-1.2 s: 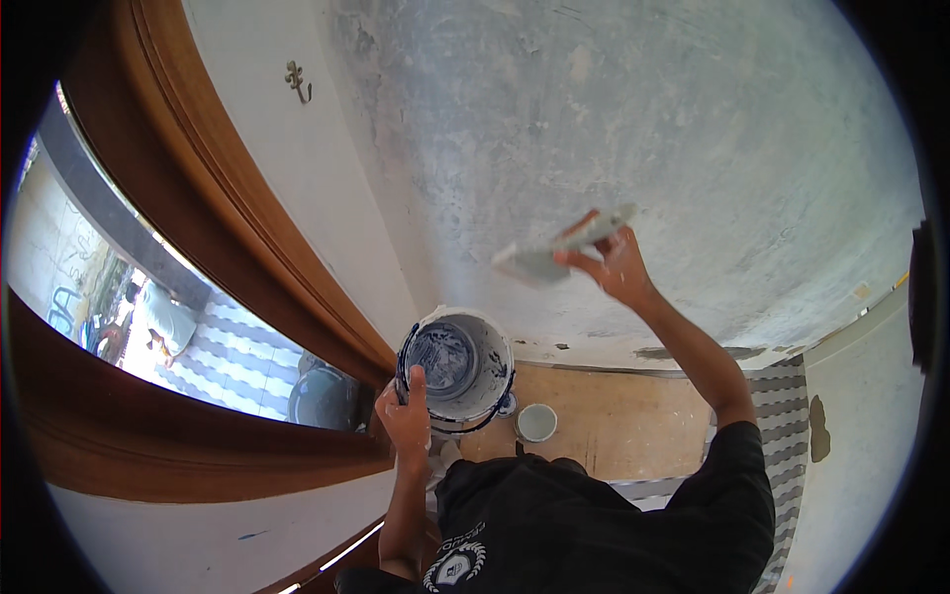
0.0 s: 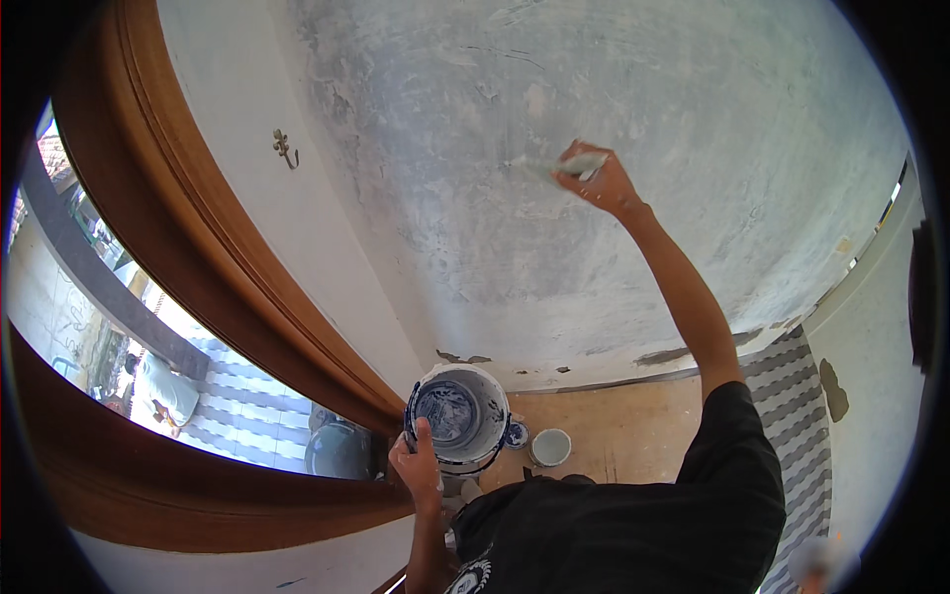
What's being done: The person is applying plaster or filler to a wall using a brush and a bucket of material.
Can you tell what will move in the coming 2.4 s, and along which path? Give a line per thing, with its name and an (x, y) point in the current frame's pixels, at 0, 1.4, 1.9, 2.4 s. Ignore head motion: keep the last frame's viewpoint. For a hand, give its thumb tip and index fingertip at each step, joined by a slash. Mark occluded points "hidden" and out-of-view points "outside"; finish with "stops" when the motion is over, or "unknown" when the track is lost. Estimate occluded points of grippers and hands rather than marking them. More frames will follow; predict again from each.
paint-stained bucket: (457, 419) (452, 423) (440, 428) (443, 423)
wide paint brush: (567, 166) (543, 202) (580, 42) (535, 213)
right hand: (562, 174)/(570, 165) (548, 208)/(533, 191) (552, 44)/(539, 14) (544, 212)/(526, 193)

